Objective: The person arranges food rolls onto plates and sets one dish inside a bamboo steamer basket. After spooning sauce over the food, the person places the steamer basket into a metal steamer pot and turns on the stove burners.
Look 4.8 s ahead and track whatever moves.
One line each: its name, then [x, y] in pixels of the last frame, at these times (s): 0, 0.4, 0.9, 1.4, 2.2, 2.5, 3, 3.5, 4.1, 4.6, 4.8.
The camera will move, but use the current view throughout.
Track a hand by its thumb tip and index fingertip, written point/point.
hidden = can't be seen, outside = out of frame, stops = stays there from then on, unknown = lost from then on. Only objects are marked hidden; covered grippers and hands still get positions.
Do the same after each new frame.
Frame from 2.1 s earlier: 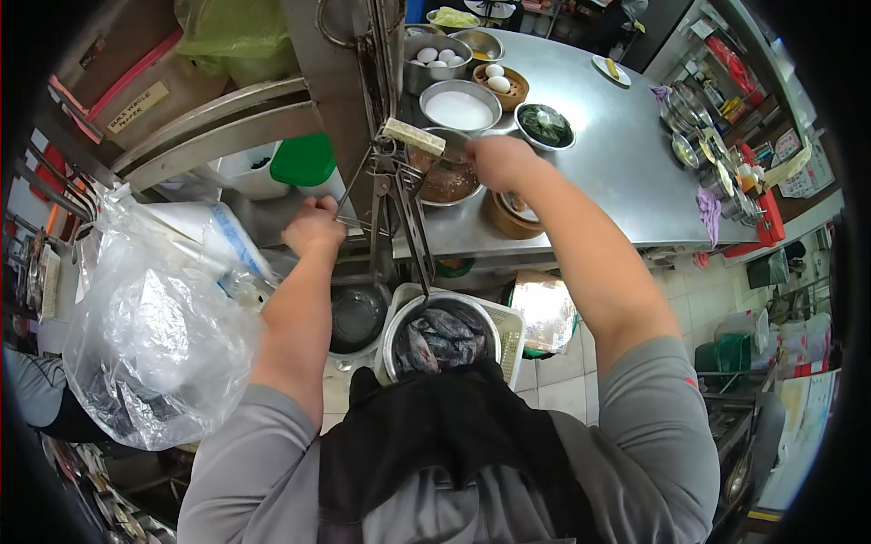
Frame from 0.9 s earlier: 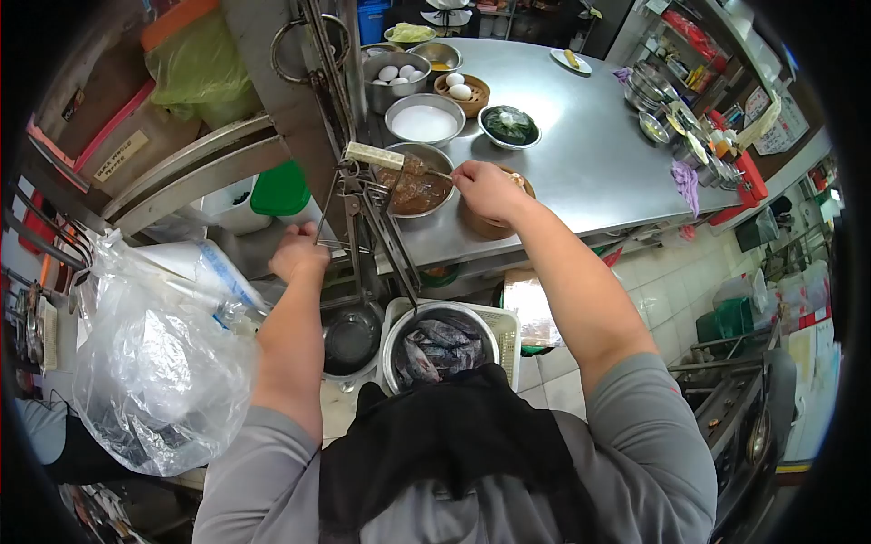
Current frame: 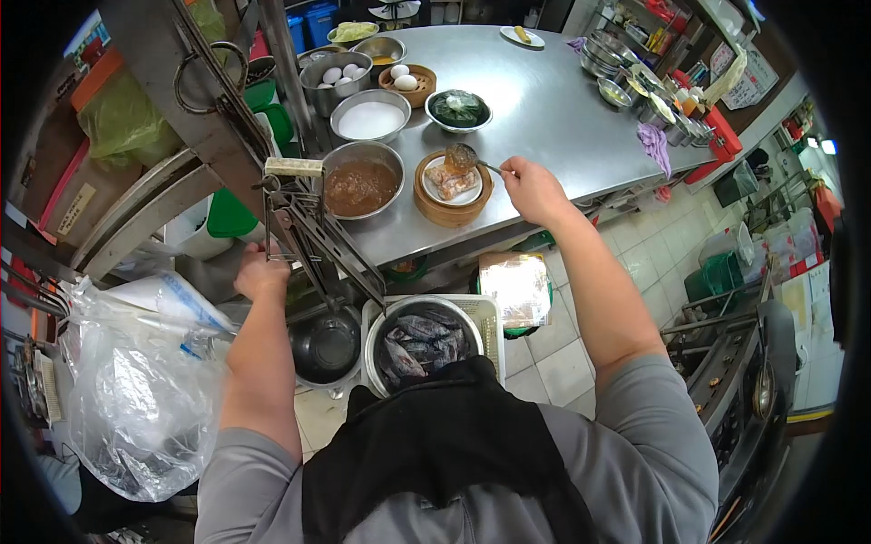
metal spoon: [474, 160] [471, 159] [481, 157] [378, 168] [445, 155] [471, 170] [478, 158] [482, 158] [438, 156] [379, 181] [375, 175]
right hand: [506, 173]/[508, 172] [507, 173]/[503, 170] [509, 175]/[507, 173] [398, 177]/[399, 173] [480, 166]/[477, 162] [502, 184]/[497, 178] [509, 175]/[503, 167] [517, 182]/[510, 170] [474, 177]/[470, 168] [397, 189]/[396, 183] [400, 185]/[397, 178]

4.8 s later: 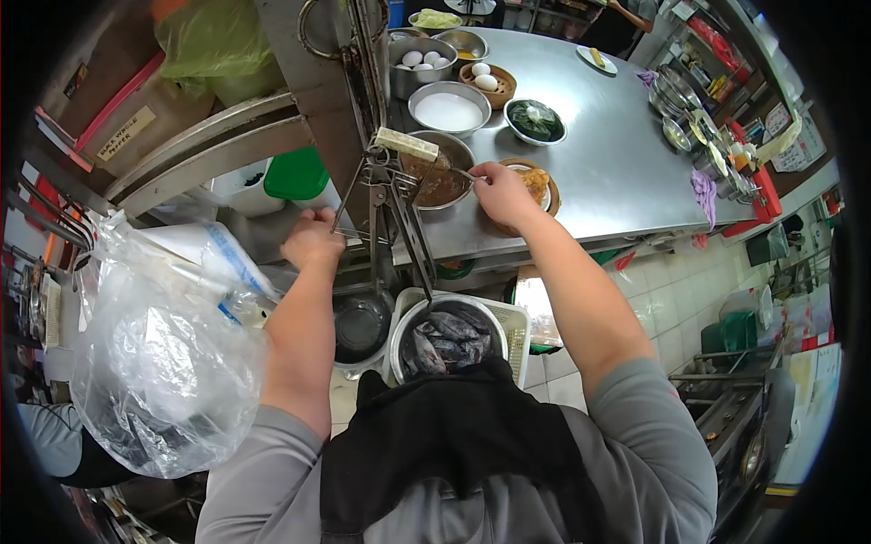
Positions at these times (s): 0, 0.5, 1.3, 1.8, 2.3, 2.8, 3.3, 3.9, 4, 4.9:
metal spoon: [452, 169] [503, 157] [552, 174] [547, 180] [541, 216] [538, 199] [532, 167] [550, 161] [539, 166] [548, 196]
right hand: [477, 184]/[473, 176] [542, 185]/[532, 175] [585, 201]/[577, 187] [578, 216]/[570, 198] [553, 254]/[551, 245] [565, 218]/[564, 208] [570, 176]/[562, 171] [589, 173]/[580, 168] [584, 171]/[574, 166] [590, 194]/[579, 191]

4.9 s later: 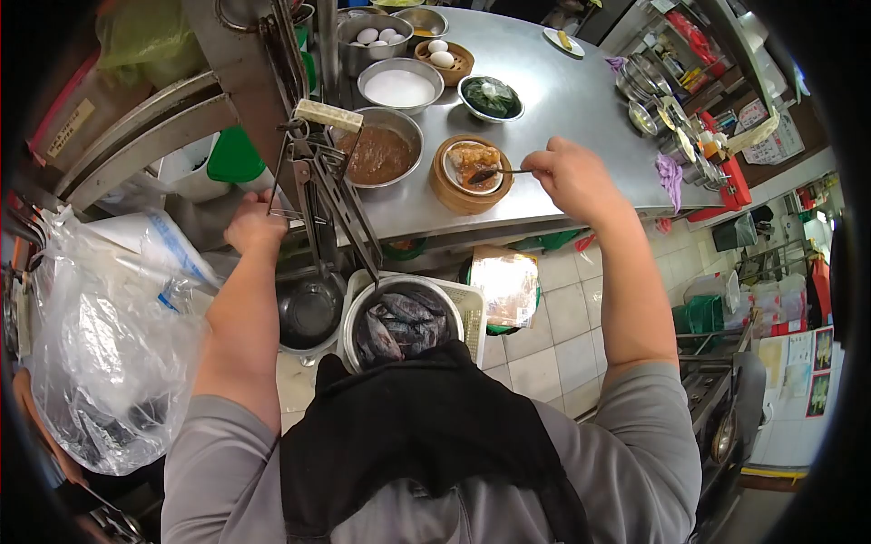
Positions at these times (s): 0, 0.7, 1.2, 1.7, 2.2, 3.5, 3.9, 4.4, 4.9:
metal spoon: [497, 171] [495, 144] [406, 142] [398, 172] [398, 172] hidden hidden hidden hidden
bamboo steamer basket with plate of food: [471, 173] [471, 173] [471, 173] [471, 173] [485, 178] [359, 393] [259, 416] [200, 456] [168, 500]
left hand: [268, 192]/[263, 207] [270, 192]/[263, 207] [270, 194]/[263, 206] [269, 194]/[263, 205] [266, 191]/[260, 203] [263, 437]/[263, 441] [229, 466]/[231, 469] [206, 514]/[208, 515] unknown
right hand: [542, 169]/[531, 167] [544, 151]/[533, 146] [443, 166]/[434, 153] [524, 171]/[524, 169] [509, 178]/[507, 184] [417, 337]/[409, 330] [301, 381]/[296, 363] [202, 428]/[202, 422] [148, 488]/[153, 482]

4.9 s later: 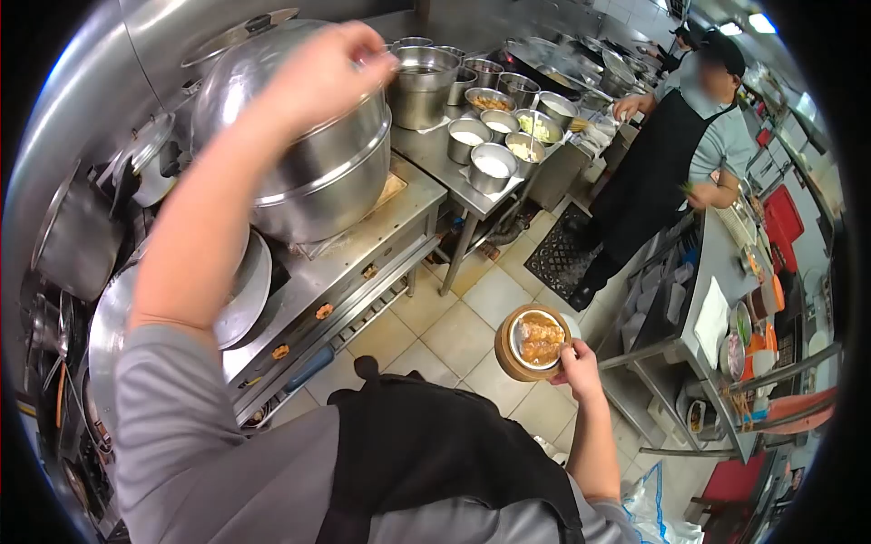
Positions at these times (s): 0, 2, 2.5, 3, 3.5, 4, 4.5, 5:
bamboo steamer basket with plate of food: [533, 341] hidden [312, 147] hidden hidden hidden hidden hidden
domed metal steamer lid: [279, 102] hidden hidden [266, 88] [268, 112] [284, 114] [283, 78] [283, 78]

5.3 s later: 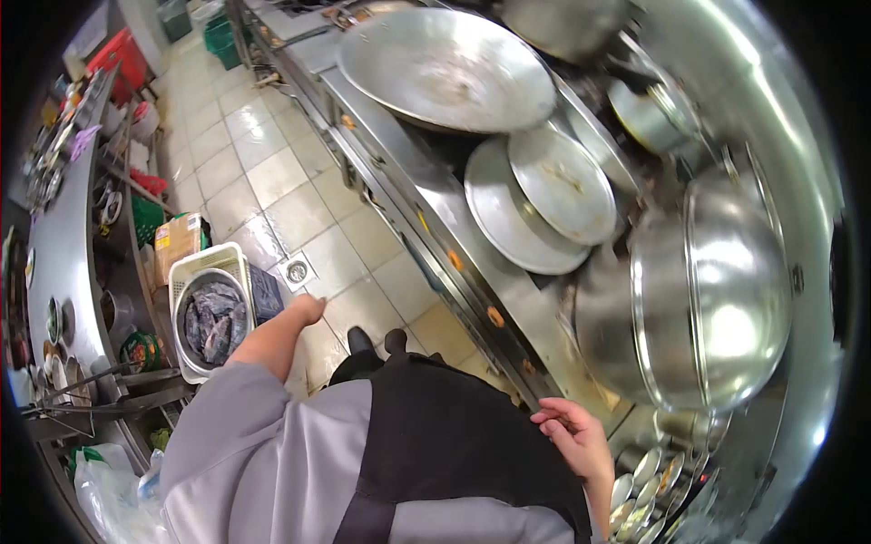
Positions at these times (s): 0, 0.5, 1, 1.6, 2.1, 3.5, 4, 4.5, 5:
long black gas lighter: hidden hidden hidden hidden hidden hidden hidden [128, 12] outside
left hand: [327, 299]/[313, 309] [268, 251]/[266, 260] [200, 220]/[200, 232] [166, 179]/[167, 189] [141, 151]/[141, 159] unknown
right hand: [546, 425]/[544, 403] [434, 160]/[445, 184] outside outside outside [138, 55]/[141, 55] [155, 46]/[158, 47] [183, 11]/[185, 15] outside

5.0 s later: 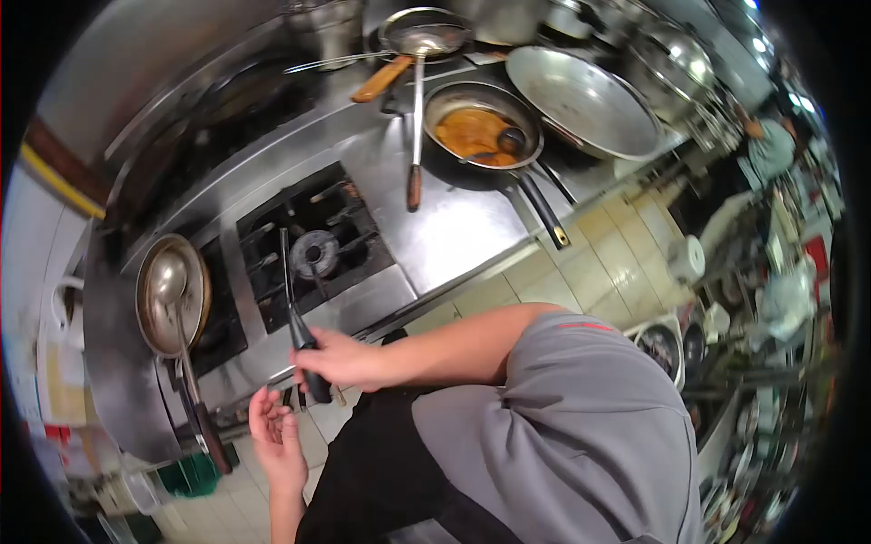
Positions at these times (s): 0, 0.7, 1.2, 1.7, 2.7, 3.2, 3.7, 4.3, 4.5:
long black gas lighter: [302, 333] [392, 378] [477, 458] [550, 474] [232, 315] [188, 179] [184, 172] [183, 173] [191, 169]
left hand: [286, 415]/[262, 392] [236, 415]/[236, 400] [342, 453]/[339, 433] [391, 494]/[386, 476] [273, 415]/[273, 414] [270, 406]/[270, 406] [264, 396]/[269, 398] [257, 391]/[261, 390] [261, 391]/[264, 389]
right hand: [291, 358]/[296, 360] [397, 381]/[385, 388] [485, 471]/[471, 466] [542, 488]/[542, 473] [247, 345]/[246, 322] [193, 188]/[202, 163] [185, 178]/[194, 156] [182, 179]/[191, 158] [192, 173]/[193, 156]

